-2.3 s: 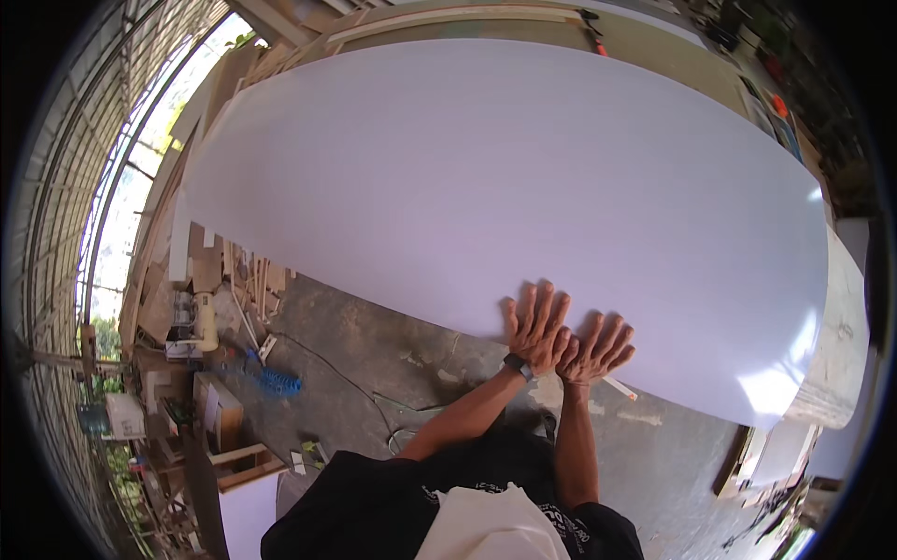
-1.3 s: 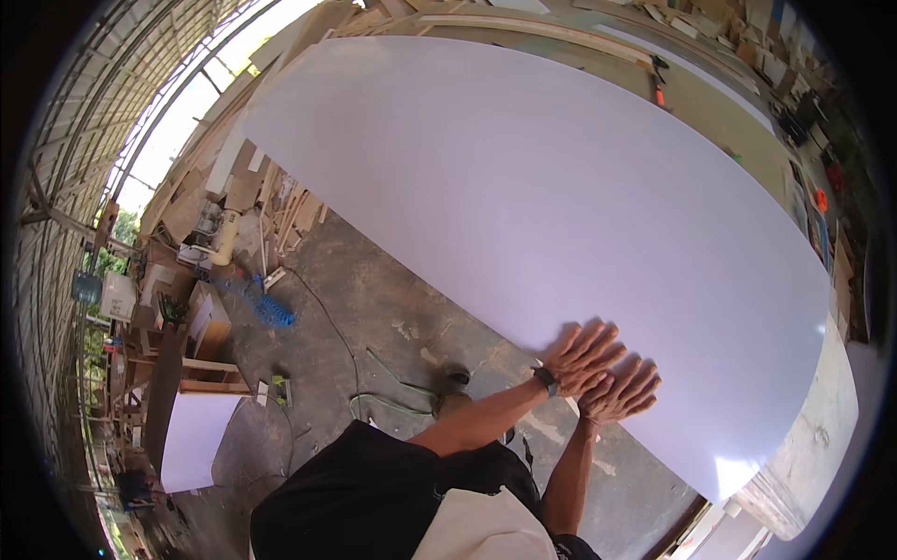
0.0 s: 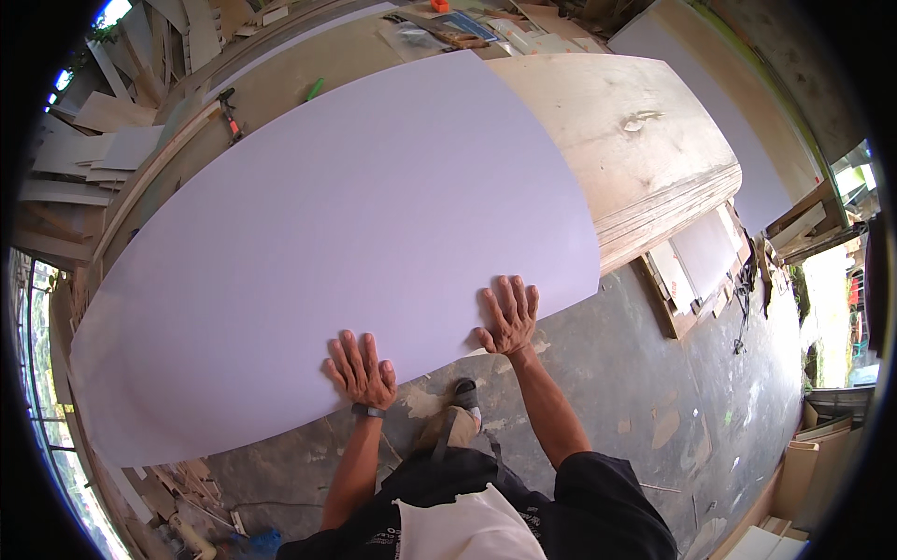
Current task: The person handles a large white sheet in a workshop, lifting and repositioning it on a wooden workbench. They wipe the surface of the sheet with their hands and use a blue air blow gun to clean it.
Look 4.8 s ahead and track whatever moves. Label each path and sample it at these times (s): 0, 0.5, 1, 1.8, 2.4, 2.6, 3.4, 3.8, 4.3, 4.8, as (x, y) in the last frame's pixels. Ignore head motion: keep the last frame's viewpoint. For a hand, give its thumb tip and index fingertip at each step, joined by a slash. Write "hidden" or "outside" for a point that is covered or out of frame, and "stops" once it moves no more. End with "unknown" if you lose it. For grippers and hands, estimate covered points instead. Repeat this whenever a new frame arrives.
large white laminate sheet: (308, 245) (323, 228) (333, 215) (375, 215) (343, 238) (339, 235) (259, 311) (218, 353) (191, 374) (169, 382)
left hand: (383, 359)/(363, 331) (472, 324)/(455, 297) (484, 327)/(462, 299) (520, 316)/(491, 285) (466, 356)/(415, 295) (468, 356)/(423, 296) (477, 350)/(427, 301) (408, 474)/(391, 479) (419, 524)/(418, 524) (393, 508)/(400, 511)
right hand: (479, 325)/(486, 286) (483, 322)/(485, 286) (530, 295)/(534, 258) (534, 295)/(533, 260) (522, 311)/(524, 264) (518, 329)/(515, 271) (524, 329)/(518, 271) (492, 374)/(486, 331) (295, 426)/(252, 380) (287, 423)/(240, 391)

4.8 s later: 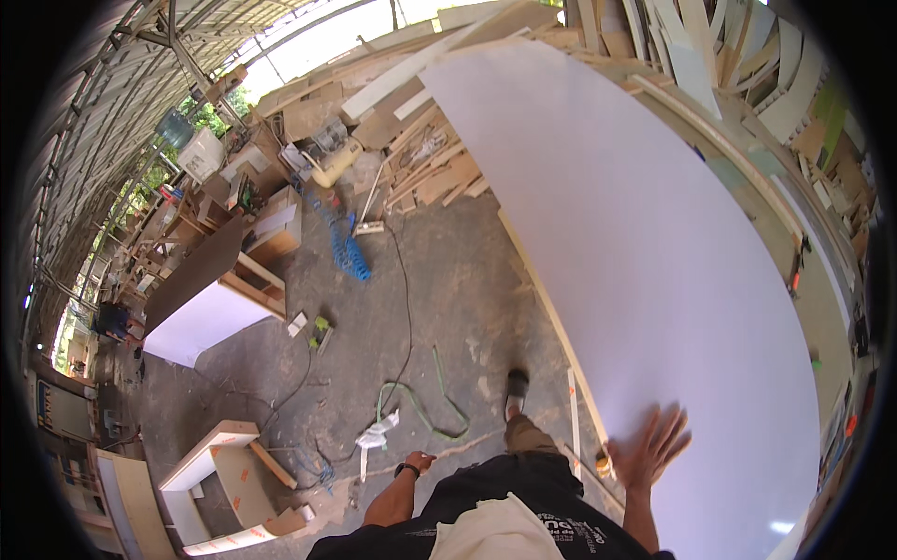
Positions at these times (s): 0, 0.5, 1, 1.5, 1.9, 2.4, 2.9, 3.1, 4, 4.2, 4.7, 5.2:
large white laminate sheet: (645, 280) (630, 224) (593, 177) (525, 136) (527, 121) (510, 98) (486, 79) (489, 78) (515, 89) (521, 112) (531, 121) (536, 116)
left hand: (437, 457)/(429, 458) (462, 312)/(462, 317) (439, 234)/(445, 242) (416, 135)/(421, 141) (427, 96)/(433, 105) (424, 102)/(437, 106) (416, 91)/(424, 96) (413, 84)/(412, 88) (449, 76)/(445, 64) (449, 75)/(446, 65) (446, 72)/(444, 63) (442, 91)/(426, 92)
right hand: (616, 440)/(663, 407) (592, 379)/(650, 338) (503, 224)/(551, 192) (475, 161)/(511, 134) (488, 156)/(517, 137) (453, 111)/(479, 97) (445, 97)/(466, 86) (453, 96)/(471, 88) (473, 127)/(494, 127) stops

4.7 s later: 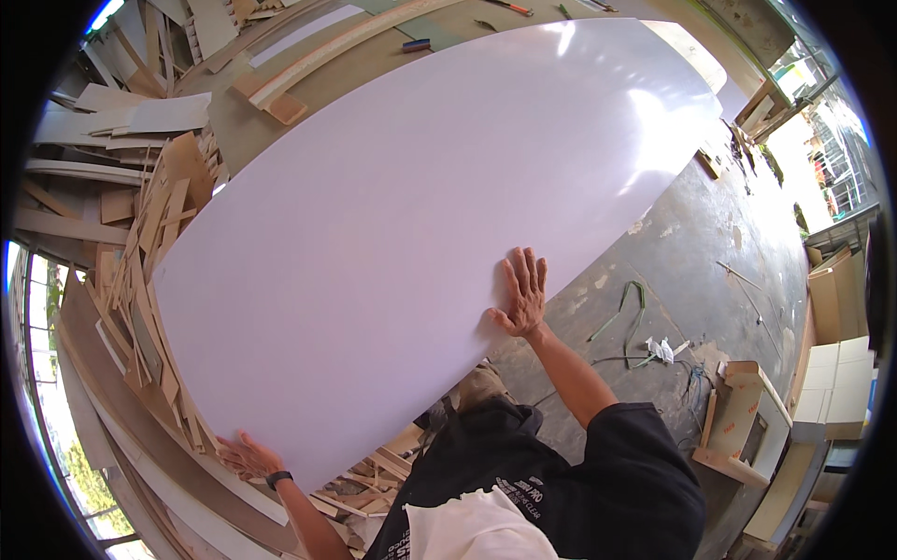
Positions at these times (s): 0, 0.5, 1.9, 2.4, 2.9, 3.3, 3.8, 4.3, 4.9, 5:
large white laminate sheet: (462, 196) (447, 190) (487, 134) (423, 202) (444, 171) (496, 139) (549, 137) (577, 123) (583, 108) (592, 106)
left hand: (239, 432)/(215, 440) (309, 426)/(306, 461) unknown
right hand: (491, 307)/(508, 259) (492, 305)/(509, 258) (626, 179)/(610, 189) (630, 183)/(614, 182) (636, 193)/(613, 188) (627, 197)/(608, 194) (629, 209)/(615, 224) (677, 161)/(664, 162) (659, 156)/(652, 163) (666, 156)/(655, 165)

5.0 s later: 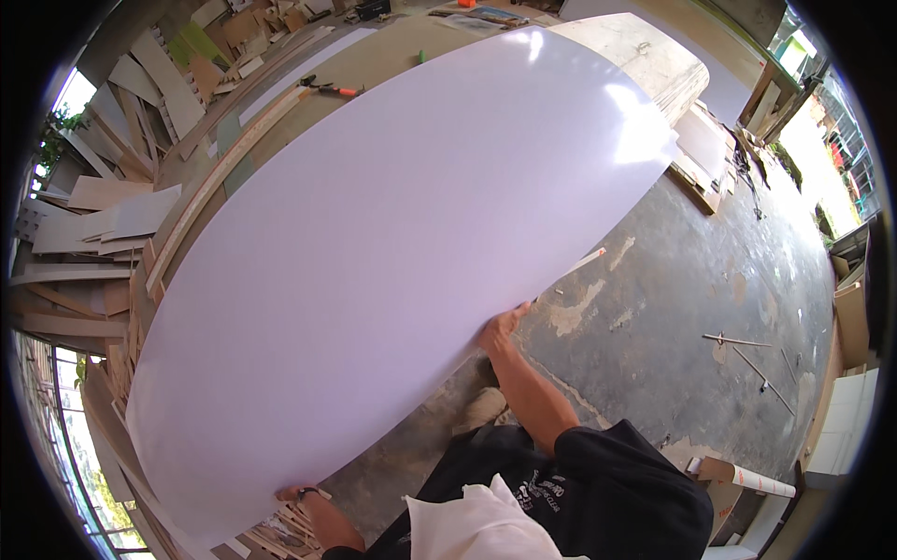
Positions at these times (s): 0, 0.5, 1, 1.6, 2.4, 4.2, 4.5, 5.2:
large white laminate sheet: (385, 252) (432, 218) (435, 214) (467, 189) (476, 170) (509, 138) (504, 154) (514, 169)
right hand: (523, 297)/(518, 302) (578, 280)/(555, 274) (645, 203)/(625, 197) (632, 212)/(608, 207) (636, 212)/(615, 218) (659, 161)/(641, 149) (661, 158)/(644, 150) (654, 186)/(613, 142)

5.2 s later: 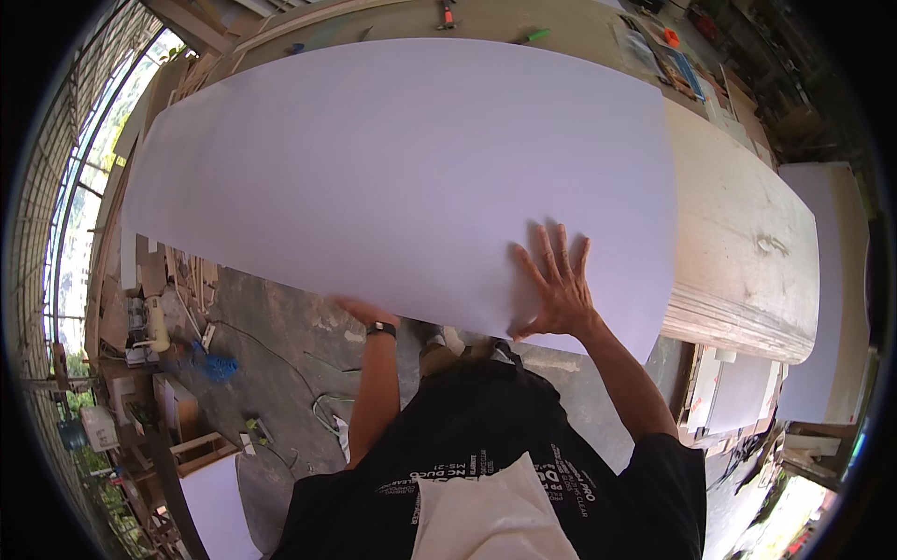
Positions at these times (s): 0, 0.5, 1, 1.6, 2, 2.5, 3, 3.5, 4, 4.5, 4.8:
large white laminate sheet: (392, 175) (372, 171) (379, 169) (387, 156) (347, 179) (339, 190) (355, 198) (373, 175) (417, 197) (432, 202) (440, 207)
left hand: (338, 295)/(349, 266) (363, 292)/(378, 261) (358, 295)/(375, 263) (363, 293)/(379, 261) (347, 304)/(360, 275) (346, 294)/(362, 265) (350, 295)/(366, 268) (336, 301)/(350, 275) (509, 325)/(509, 320) (525, 335)/(516, 329) (530, 333)/(521, 346)
right hand: (520, 338)/(519, 248) (519, 329)/(522, 249) (505, 232)/(507, 176) (498, 227)/(506, 171) (501, 204)/(508, 160) (476, 148)/(471, 110) unknown

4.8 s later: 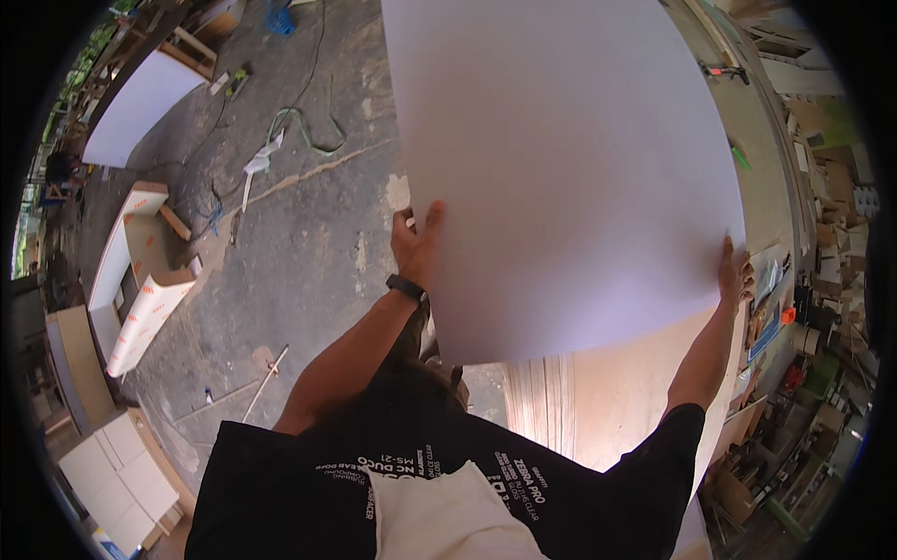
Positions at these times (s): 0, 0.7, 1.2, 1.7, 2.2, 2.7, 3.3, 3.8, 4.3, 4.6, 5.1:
large white laminate sheet: (533, 77) (560, 130) (572, 155) (569, 181) (564, 124) (559, 118) (564, 79) (505, 15) (499, 4) outside outside
left hand: (444, 203)/(426, 213) (449, 231)/(468, 228) (446, 226)/(471, 223) (439, 226)/(461, 223) (450, 226)/(460, 223) (464, 228)/(456, 221) (481, 222)/(463, 218) (477, 236)/(471, 223) (388, 155)/(390, 143) (436, 115)/(439, 65) (409, 99)/(462, 61)
right hand: (725, 239)/(749, 253) (725, 231)/(750, 246) (725, 229)/(749, 245) (724, 226)/(749, 243) (731, 229)/(753, 240) (759, 233)/(782, 253) (723, 303)/(725, 303) (601, 304)/(640, 317) (452, 262)/(532, 232) (448, 257)/(529, 232) (450, 242)/(528, 230)

